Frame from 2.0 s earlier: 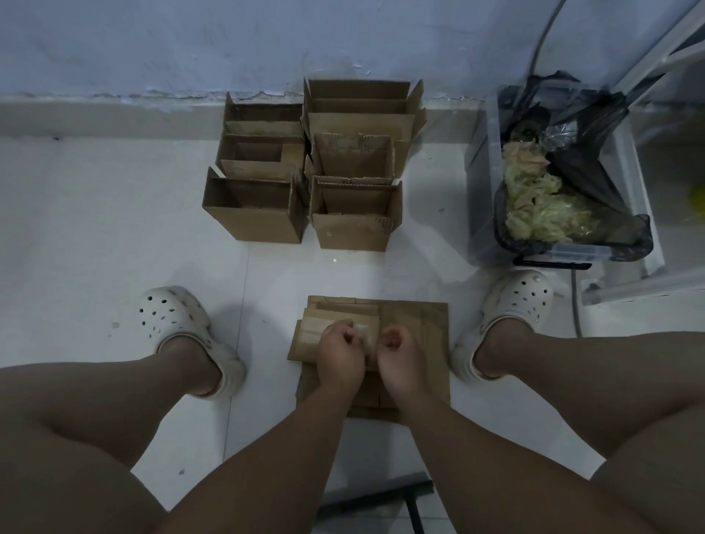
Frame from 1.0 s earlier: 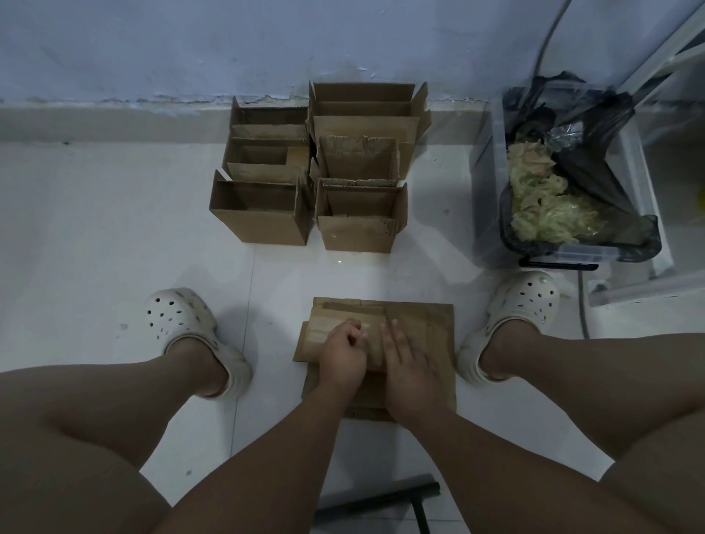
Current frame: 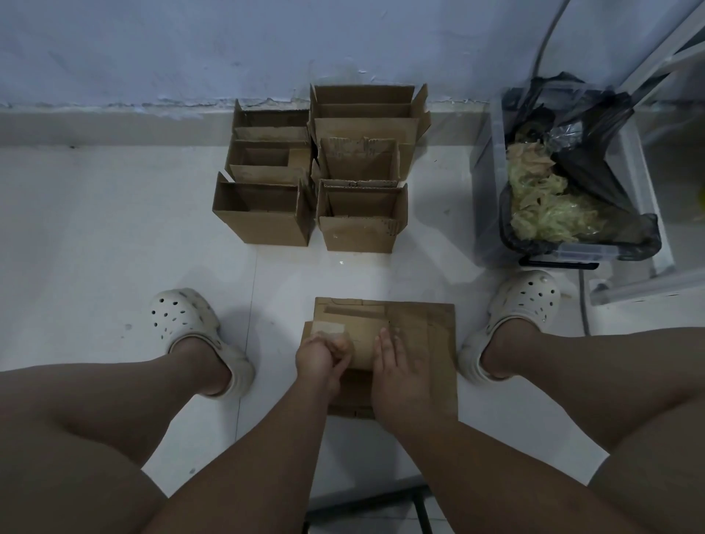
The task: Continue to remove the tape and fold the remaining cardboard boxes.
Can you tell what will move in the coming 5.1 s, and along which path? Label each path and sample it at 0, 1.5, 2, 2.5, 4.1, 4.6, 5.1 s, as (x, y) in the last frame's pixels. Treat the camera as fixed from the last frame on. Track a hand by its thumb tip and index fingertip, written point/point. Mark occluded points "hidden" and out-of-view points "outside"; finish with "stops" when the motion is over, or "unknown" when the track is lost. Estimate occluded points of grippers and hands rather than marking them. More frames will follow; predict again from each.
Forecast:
small brown cardboard box: (350, 344) (351, 343) (355, 340) (351, 347) (394, 263) (405, 247) (409, 258)
strip of clear packing tape: (332, 335) (304, 334) (306, 327) (354, 298) (494, 189) hidden hidden
left hand: (333, 345)/(338, 336) (291, 326)/(301, 325) (297, 315)/(301, 314) (354, 296)/(362, 311) (395, 250)/(385, 237) (401, 238)/(392, 231) (404, 247)/(395, 237)
right hand: (376, 374)/(380, 331) (385, 371)/(376, 322) (390, 376)/(389, 319) (363, 333)/(370, 302) (504, 193)/(493, 190) unknown

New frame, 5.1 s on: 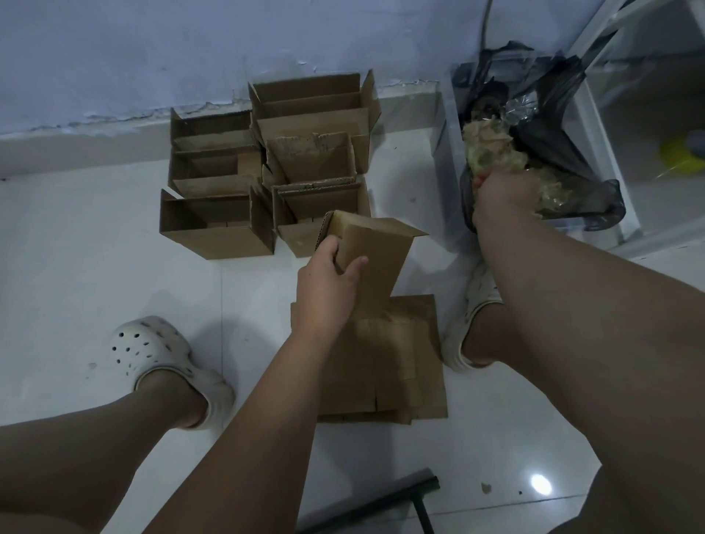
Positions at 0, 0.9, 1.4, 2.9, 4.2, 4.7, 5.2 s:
small brown cardboard box: (369, 260) (366, 269) (378, 307) (382, 313) (354, 356) (349, 355) (346, 367)
left hand: (362, 249)/(352, 239) (314, 219)/(348, 241) (339, 277)/(335, 283) (334, 318)/(323, 315) (322, 363)/(302, 332) (338, 409)/(355, 372) (311, 296)/(323, 293)
right hand: (494, 173)/(495, 174) (406, 206)/(400, 220) (389, 221)/(411, 253) (418, 286)/(431, 290) (389, 376)/(404, 377) (379, 322)/(406, 312) (327, 247)/(322, 250)

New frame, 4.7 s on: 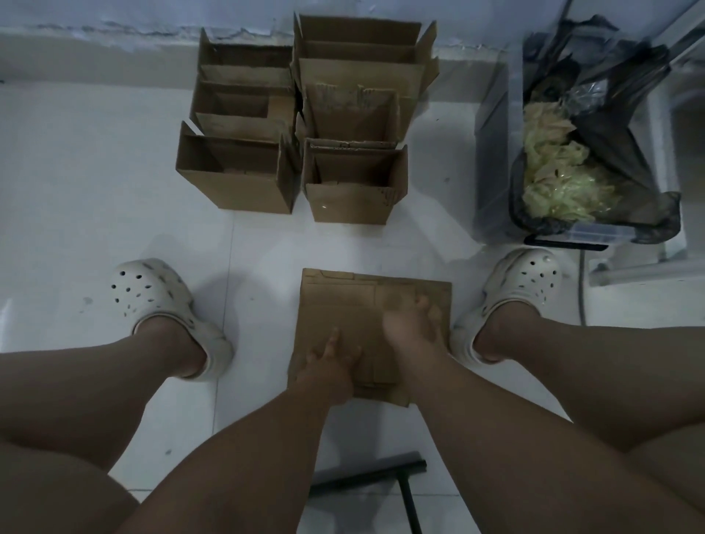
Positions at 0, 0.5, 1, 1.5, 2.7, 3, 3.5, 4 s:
small brown cardboard box: (358, 330) (364, 283) stops
small brown cardboard box: (354, 184) (354, 184) (367, 184) (392, 261) (390, 387) (378, 393) (363, 356) (356, 357)
left hand: (339, 382)/(359, 348) (332, 265)/(345, 263) (312, 239)/(320, 236) (282, 183)/(309, 171) (357, 308)/(337, 288) (351, 326)/(333, 325) (338, 296)/(319, 303) (328, 320)/(306, 317)
right hand: (396, 302)/(424, 296) (357, 215)/(350, 217) (392, 189)/(387, 199) (445, 192)/(460, 234) (449, 306)/(450, 315) (414, 341)/(403, 357) (395, 308)/(407, 288) (380, 340)/(388, 335)

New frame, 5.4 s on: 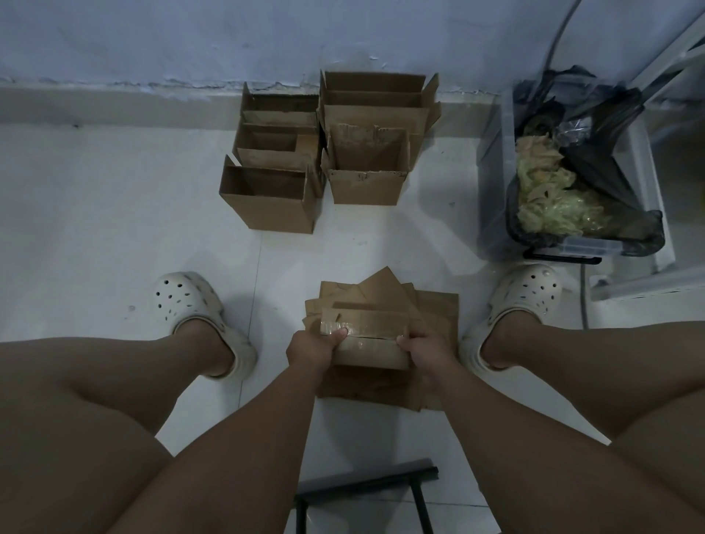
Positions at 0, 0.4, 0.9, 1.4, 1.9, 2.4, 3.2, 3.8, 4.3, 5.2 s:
left hand: (345, 328)/(318, 344) (344, 327)/(329, 346) (344, 326)/(325, 343) (345, 325)/(327, 341) (343, 324)/(323, 335) (342, 323)/(320, 331) (338, 319)/(326, 324) (386, 347)/(382, 319) (380, 356)/(379, 327) (380, 350)/(387, 313)
right hand: (398, 339)/(398, 336) (397, 338)/(401, 343) (396, 338)/(399, 341) (397, 336)/(400, 338) (397, 334)/(403, 339) (396, 336)/(399, 342) (401, 342)/(399, 342) (398, 341)/(385, 344) (400, 350)/(396, 346) (396, 350)/(391, 348)

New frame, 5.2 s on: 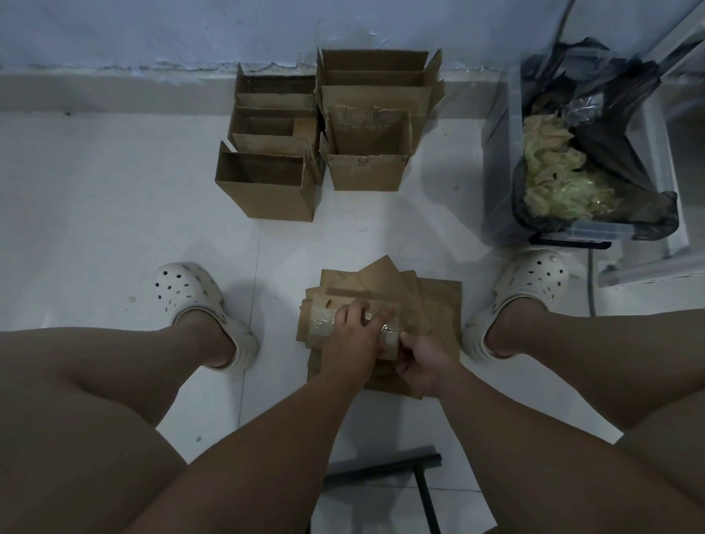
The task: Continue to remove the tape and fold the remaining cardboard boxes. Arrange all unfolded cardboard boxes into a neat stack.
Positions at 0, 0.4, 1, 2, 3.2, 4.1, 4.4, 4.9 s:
small brown cardboard box: (355, 328) (354, 329) (355, 328) (355, 327) (355, 323) (358, 309) stops
strip of clear packing tape: (358, 322) (358, 322) (386, 327) (369, 331) (317, 319) (294, 302) (297, 301) (347, 276)
left hand: (382, 339)/(389, 301) (380, 338)/(389, 301) (383, 338)/(389, 303) (383, 340)/(381, 319) (308, 308)/(316, 309) (289, 290)/(299, 290) (293, 294)/(289, 280) (353, 274)/(354, 244)
right hand: (398, 338)/(393, 337) (400, 335)/(395, 332) (405, 326)/(395, 333) (382, 324)/(380, 332) (375, 336)/(368, 299) (363, 325)/(384, 286) (365, 330)/(383, 288) (366, 301)/(384, 275)

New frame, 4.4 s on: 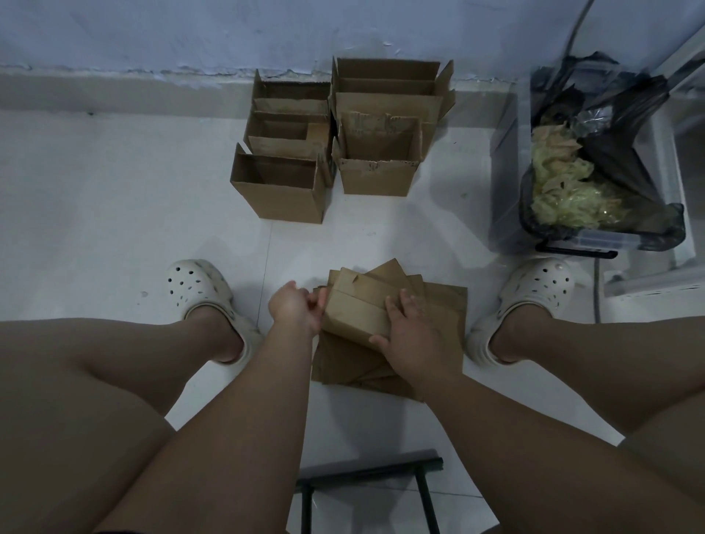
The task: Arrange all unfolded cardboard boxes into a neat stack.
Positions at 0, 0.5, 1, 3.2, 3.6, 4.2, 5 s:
small brown cardboard box: (363, 309) (365, 312) (356, 305) (402, 173) (424, 181) (428, 188) (418, 220)
strip of clear packing tape: (308, 296) (358, 274) (384, 284) hidden hidden hidden hidden
left hand: (302, 293)/(298, 280) (362, 275)/(363, 246) (378, 294)/(389, 298) (418, 210)/(403, 208) (427, 220)/(412, 229) (442, 223)/(426, 226) (346, 184)/(372, 207)
right hand: (371, 330)/(390, 290) (373, 302)/(391, 277) (377, 300)/(372, 276) unknown

